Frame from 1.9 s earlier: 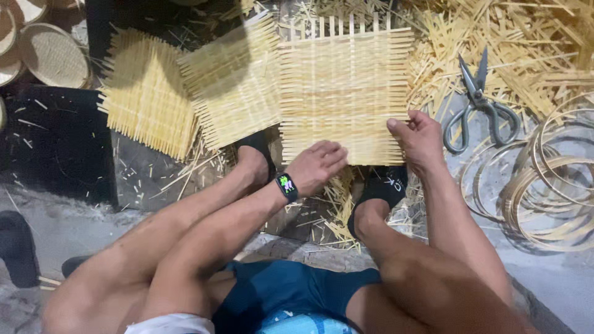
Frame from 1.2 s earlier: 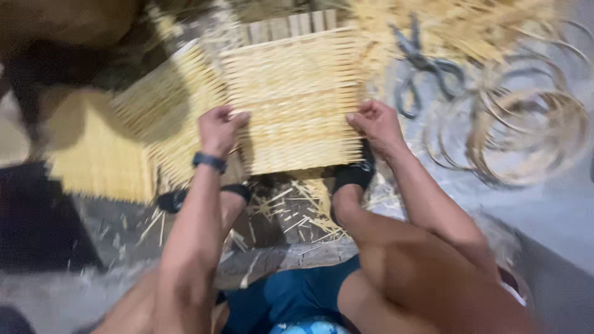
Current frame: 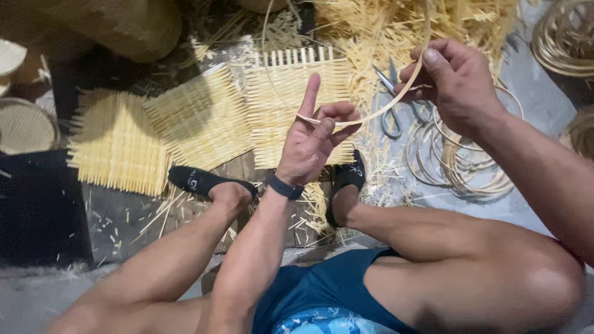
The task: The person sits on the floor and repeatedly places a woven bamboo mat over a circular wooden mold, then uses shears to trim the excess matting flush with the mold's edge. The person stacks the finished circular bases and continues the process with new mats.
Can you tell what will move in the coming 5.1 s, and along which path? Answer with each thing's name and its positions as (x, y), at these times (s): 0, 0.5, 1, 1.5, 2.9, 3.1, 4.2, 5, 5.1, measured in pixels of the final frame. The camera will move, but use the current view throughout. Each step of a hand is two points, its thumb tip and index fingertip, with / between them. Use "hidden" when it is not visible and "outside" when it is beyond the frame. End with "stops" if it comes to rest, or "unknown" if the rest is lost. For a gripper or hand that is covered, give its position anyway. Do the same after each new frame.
woven bamboo mat: (297, 107) (297, 107) (297, 107) (297, 107) (297, 107) (297, 107) (298, 88) (294, 95) (294, 96)
thin bamboo hoop: (345, 46) (326, 124) (283, 59) (299, 115) (301, 118) (301, 117) (297, 102) (297, 109) (297, 108)
left hand: (320, 115)/(311, 77) (270, 83)/(281, 101) (215, 78)/(232, 86) (247, 78)/(252, 93) (259, 112)/(254, 113) (259, 113)/(254, 113) (286, 62)/(285, 62) (287, 65)/(285, 77) (287, 64)/(283, 77)
right hand: (425, 49)/(412, 55) (342, 55)/(351, 80) (355, 44)/(332, 63) (341, 76)/(342, 91) (339, 112)/(344, 108) (340, 112)/(343, 109) (283, 154)/(279, 120) (302, 64)/(308, 79) (302, 61)/(310, 81)

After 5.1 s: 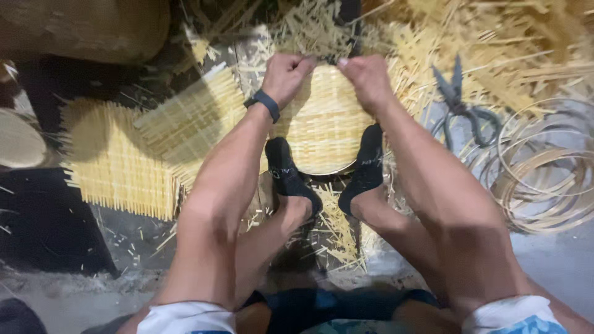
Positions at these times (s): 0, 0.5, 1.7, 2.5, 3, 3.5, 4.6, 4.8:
woven bamboo mat: (324, 116) (362, 123) (338, 143) (336, 156) (332, 154) (338, 152) (333, 148) (332, 149)
large metal shears: (457, 107) (457, 107) (396, 133) (391, 124) (398, 122) (382, 116) (391, 116) (392, 116)
round wooden mold with handle: hidden (341, 104) (333, 138) (335, 150) (334, 147) (339, 149) (338, 149) (335, 151)
left hand: (314, 58)/(308, 71) (336, 133)/(335, 125) (357, 158)/(334, 109) (363, 160)/(345, 119) (340, 167)/(325, 119) (364, 167)/(350, 123) (343, 178)/(341, 127) (333, 183)/(349, 134)
right hand: (335, 57)/(344, 84) (508, 139)/(519, 140) (405, 150)/(425, 136) (402, 133)/(416, 127) (401, 131)/(420, 122) (396, 125)/(416, 115) (406, 119)/(419, 107) (402, 118)/(419, 113)

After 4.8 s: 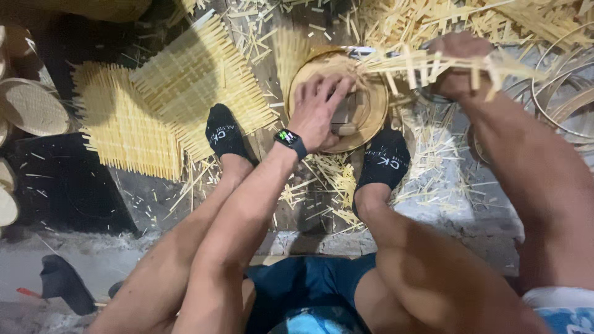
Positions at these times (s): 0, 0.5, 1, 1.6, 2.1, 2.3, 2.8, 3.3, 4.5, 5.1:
woven bamboo mat: (334, 96) (331, 89) (341, 95) (333, 102) (334, 107) (344, 102) (349, 109) (345, 105) (348, 74) (338, 84)
large metal shears: (404, 56) (399, 50) (387, 54) (409, 42) (428, 30) (467, 40) (489, 18) stops
round wooden mold with handle: (338, 100) (331, 92) (341, 96) (333, 102) (334, 107) (344, 102) (348, 109) (345, 105) (354, 78) (358, 94)
left hand: (339, 139)/(351, 78) (364, 110)/(320, 67) (337, 118)/(336, 70) (324, 122)/(352, 87) (330, 126)/(361, 98) (345, 110)/(331, 77) (341, 57)/(331, 53) (303, 82)/(298, 82) (316, 123)/(309, 105) (300, 74)/(303, 60)
right hand: (418, 61)/(439, 53) (413, 59)/(438, 37) (416, 71)/(435, 36) (432, 52)/(444, 44) (434, 46)/(451, 39) (456, 57)/(515, 16) (382, 84)/(386, 87) (388, 106)/(390, 109) (389, 97)/(388, 82) (369, 117)/(379, 95)

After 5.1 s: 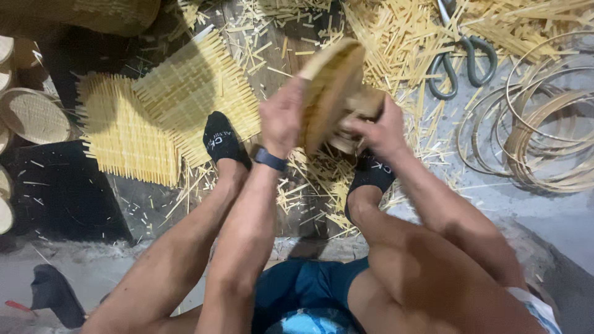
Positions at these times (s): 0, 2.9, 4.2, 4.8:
woven bamboo mat: (199, 96) (199, 96) (198, 85) (327, 83)
round wooden mold with handle: (345, 104) (428, 85) (327, 74) hidden
right hand: (357, 125)/(366, 106) (433, 53)/(490, 2) (386, 84)/(380, 88) (375, 83)/(381, 77)

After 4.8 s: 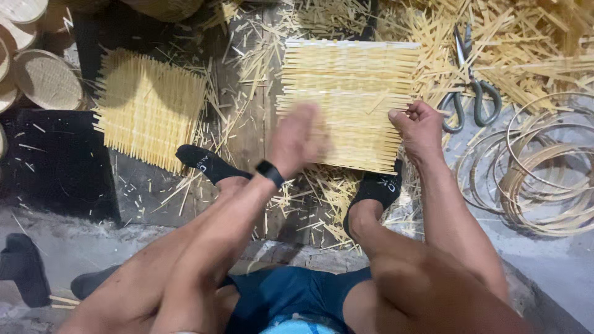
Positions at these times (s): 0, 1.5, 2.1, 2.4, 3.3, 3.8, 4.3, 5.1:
thin bamboo hoop: (555, 137) (466, 187) (385, 117) (369, 81) (346, 99) (345, 97) (348, 98) (355, 111)
left hand: (322, 139)/(310, 123) (438, 127)/(437, 138) (302, 62)/(327, 85) (263, 45)/(283, 61) (295, 99)/(290, 91) (294, 96)/(288, 91) (296, 98)/(291, 95) (347, 59)/(344, 57)
right hand: (391, 113)/(397, 108) (476, 151)/(512, 139) (406, 89)/(410, 65) (491, 38)/(439, 61) (397, 100)/(402, 95) (396, 100)/(400, 95) (396, 100)/(402, 97) (317, 157)/(320, 119)

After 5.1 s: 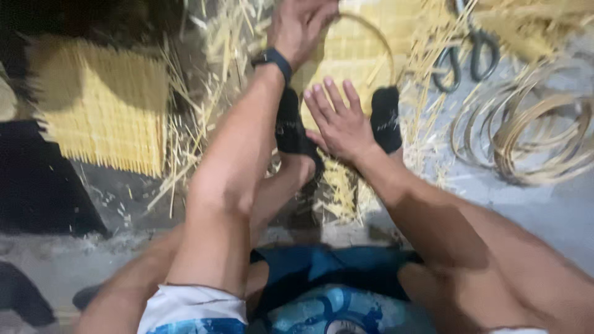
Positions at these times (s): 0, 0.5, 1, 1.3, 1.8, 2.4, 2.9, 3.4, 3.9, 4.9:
woven bamboo mat: (345, 70) (339, 72) (340, 79) (379, 72) (329, 82) stops
large metal shears: (464, 32) (464, 32) (464, 32) (464, 32) (447, 57) (449, 115) (413, 89) (387, 60) (390, 60) (380, 54)
round wooden mold with handle: hidden hidden hidden (350, 34) (319, 75) (322, 82) (323, 83) (329, 83) (324, 85) (327, 88)
left hand: (330, 13)/(326, 10) (334, 10)/(327, 19) (349, 29)/(335, 23) (341, 72)/(341, 65) (343, 92)/(300, 46) (328, 101)/(343, 53) (355, 93)/(317, 43) (359, 97)/(329, 47) (347, 116)/(344, 57) (331, 125)/(335, 56)
right hand: (308, 133)/(307, 90) (353, 16)/(347, 15) (466, 16)/(458, 27) (500, 96)/(509, 88) (432, 81)/(444, 68) (417, 122)/(412, 127) (399, 109)/(426, 102) (398, 81)/(427, 64) (404, 71)/(414, 69) (400, 61)/(421, 50)

